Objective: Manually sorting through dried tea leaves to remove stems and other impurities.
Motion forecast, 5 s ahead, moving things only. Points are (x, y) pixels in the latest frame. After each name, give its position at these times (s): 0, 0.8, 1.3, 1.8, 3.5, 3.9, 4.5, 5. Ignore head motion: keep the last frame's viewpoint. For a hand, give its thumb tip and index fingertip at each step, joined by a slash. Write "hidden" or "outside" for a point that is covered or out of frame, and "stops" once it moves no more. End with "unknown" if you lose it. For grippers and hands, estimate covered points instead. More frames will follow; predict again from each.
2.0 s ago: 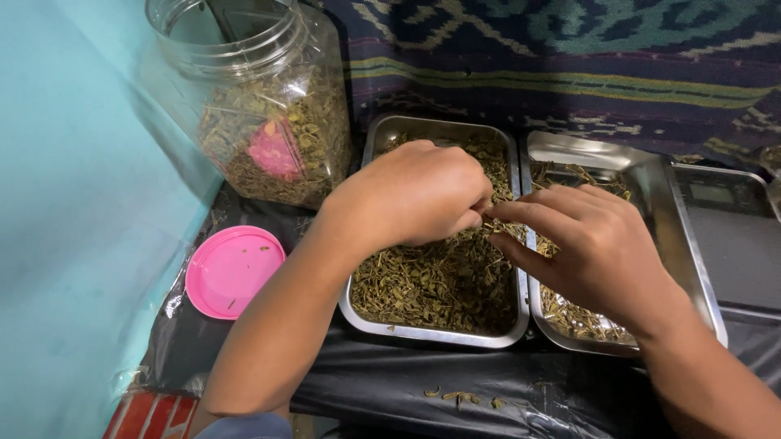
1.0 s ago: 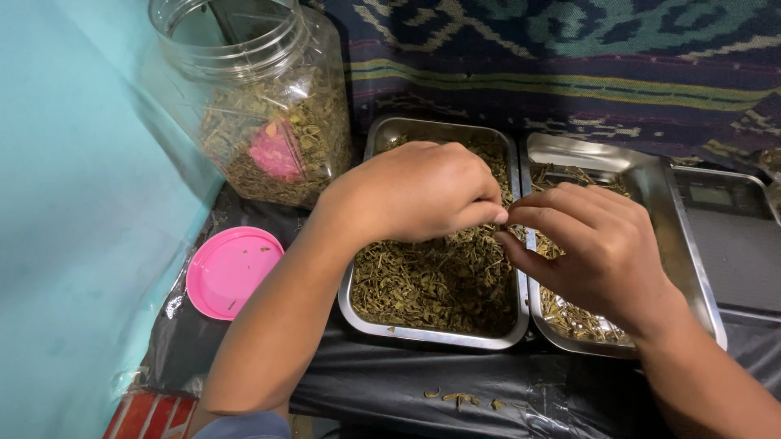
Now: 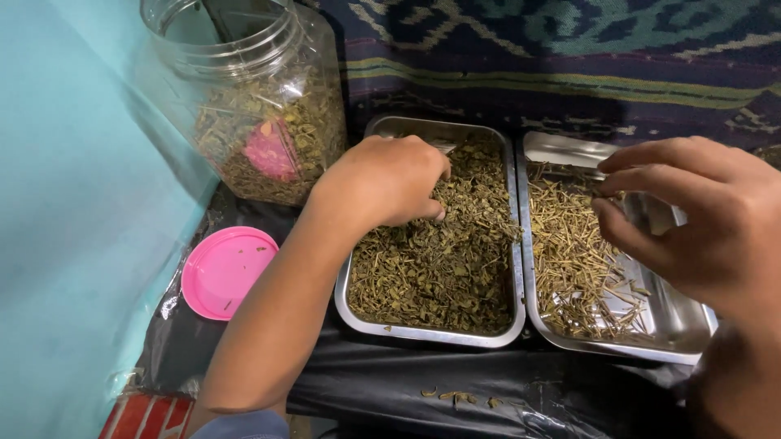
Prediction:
left hand: (440, 214)/(429, 190) (431, 212)/(417, 217) (511, 247)/(504, 226) (508, 223)/(491, 227) unknown
right hand: (584, 206)/(597, 191) (524, 232)/(531, 226) (502, 233)/(517, 218) (509, 224)/(523, 216) (495, 227)/(496, 222) (510, 222)/(520, 219) (578, 204)/(578, 211) (574, 214)/(582, 216)

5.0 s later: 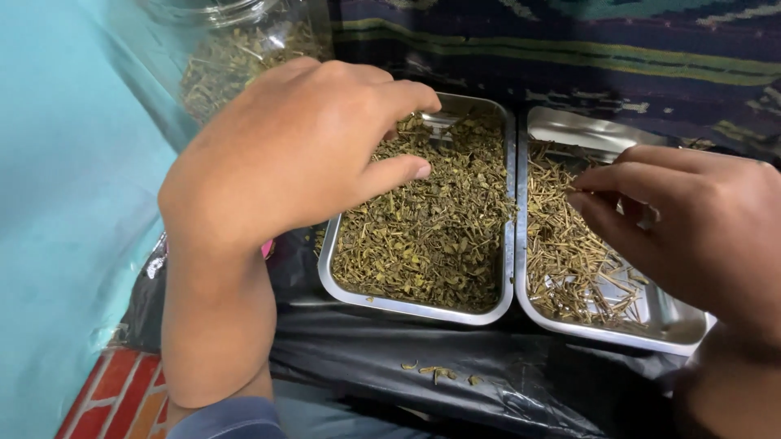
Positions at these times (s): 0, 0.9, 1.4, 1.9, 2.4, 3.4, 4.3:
left hand: (420, 168)/(429, 99) (436, 187)/(447, 125) (428, 169)/(452, 116) (427, 169)/(441, 122) (488, 209)/(465, 189) outside (406, 164)/(411, 102)
right hand: (571, 193)/(579, 196) (656, 182)/(638, 167) (569, 224)/(564, 218) (543, 223)/(576, 234) (548, 188)/(554, 176) (525, 194)/(534, 171) (466, 236)/(468, 216)

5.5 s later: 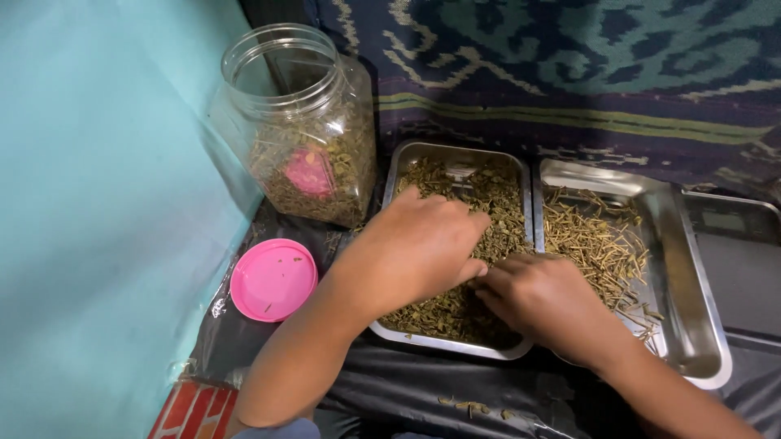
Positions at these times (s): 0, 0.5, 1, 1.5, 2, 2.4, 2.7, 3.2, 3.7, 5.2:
small dried tea leaf: hidden (504, 249) (513, 250) (415, 121) (284, 44) (296, 59) hidden hidden hidden hidden
left hand: (485, 271)/(469, 240) (509, 270)/(483, 251) (517, 249)/(492, 250) (413, 115)/(393, 132) (267, 45)/(268, 80) (281, 54)/(277, 79) (290, 60)/(283, 74) (296, 69)/(290, 84) (470, 258)/(468, 216) (497, 252)/(482, 245)
right hand: (478, 292)/(491, 290) (505, 268)/(513, 248) (502, 267)/(515, 250) (476, 307)/(478, 277) (477, 308)/(480, 278) (478, 308)/(479, 276) (478, 310)/(479, 278) (480, 304)/(478, 283) (487, 296)/(490, 288) (519, 262)/(514, 249)

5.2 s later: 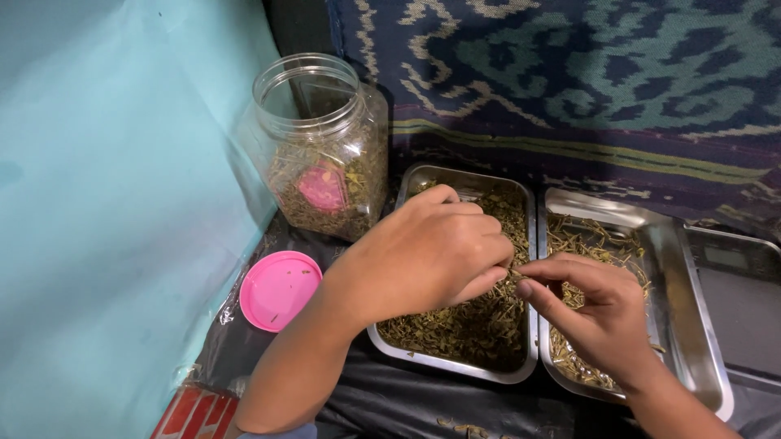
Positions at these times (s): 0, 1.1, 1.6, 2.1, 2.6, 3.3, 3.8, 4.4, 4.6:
slender rolled tea leaf: (512, 272) (300, 65) hidden hidden hidden hidden hidden hidden hidden
thin pale tea stem: hidden hidden hidden hidden (504, 285) (528, 284) (541, 272) hidden hidden
left hand: (500, 277)/(486, 270) (289, 82)/(292, 86) (346, 98)/(335, 82) (426, 227)/(428, 174) (441, 242)/(443, 186) (502, 288)/(497, 269) (476, 297)/(487, 258) (473, 282)/(475, 236) (472, 279)/(473, 235)
right hand: (521, 288)/(517, 275) (516, 300)/(512, 281) (476, 315)/(476, 297) (472, 321)/(476, 313) (501, 305)/(493, 286) (525, 301)/(510, 288) (549, 288)/(546, 274) (535, 298)/(540, 276) (491, 312)/(487, 265)

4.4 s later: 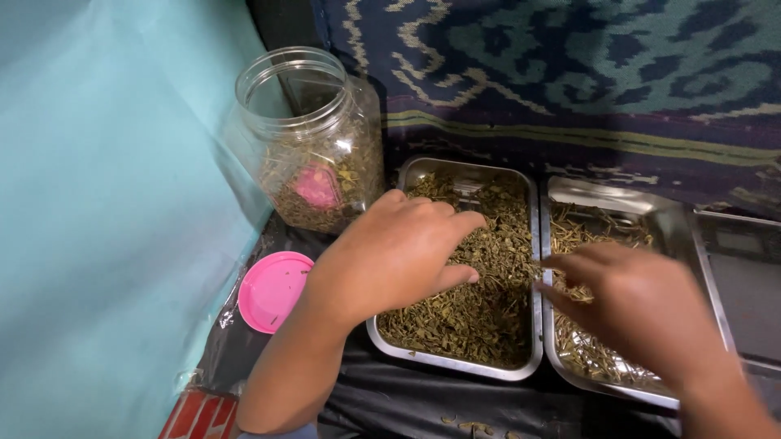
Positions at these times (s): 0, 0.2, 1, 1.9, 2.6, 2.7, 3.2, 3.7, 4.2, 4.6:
left hand: (473, 281)/(473, 233) (471, 278)/(471, 231) (480, 287)/(478, 243) (468, 280)/(456, 246) (459, 262)/(453, 234) (461, 264)/(451, 240) (465, 269)/(457, 239) (472, 267)/(458, 236) (473, 270)/(460, 243) (474, 273)/(472, 248)
right hand: (538, 293)/(543, 271) (493, 308)/(488, 261) (481, 299)/(487, 283) (469, 350)/(461, 338) (496, 305)/(484, 268) (507, 298)/(497, 261) (492, 323)/(497, 262) (483, 316)/(490, 254) (478, 308)/(470, 281) (500, 287)/(490, 258)

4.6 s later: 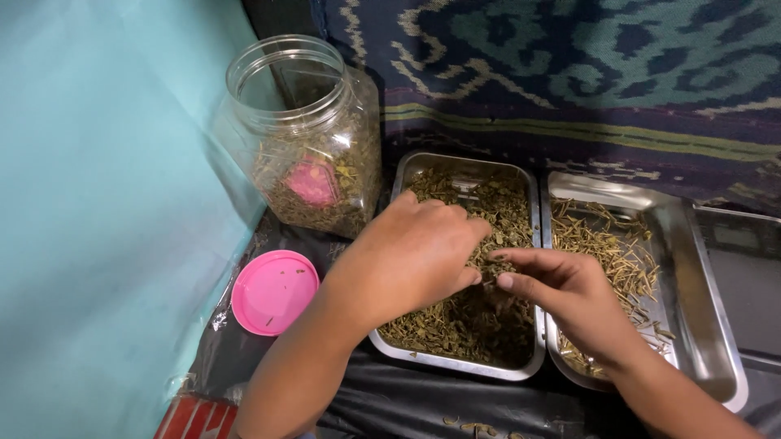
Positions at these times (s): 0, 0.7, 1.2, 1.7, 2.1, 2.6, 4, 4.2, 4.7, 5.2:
left hand: (477, 272)/(475, 246) (465, 266)/(452, 243) (464, 260)/(448, 239) (467, 263)/(452, 234) (468, 263)/(452, 234) (470, 264)/(457, 232) (487, 276)/(476, 248) (483, 269)/(474, 240) (484, 269)/(475, 236) (479, 288)/(480, 239)
right hand: (503, 286)/(491, 255) (522, 287)/(496, 260) (463, 313)/(459, 282) (474, 309)/(479, 298) (482, 294)/(496, 289) (483, 322)/(476, 278) (492, 308)/(490, 292) (493, 305)/(489, 291) (498, 301)/(495, 272) (582, 292)/(594, 259)

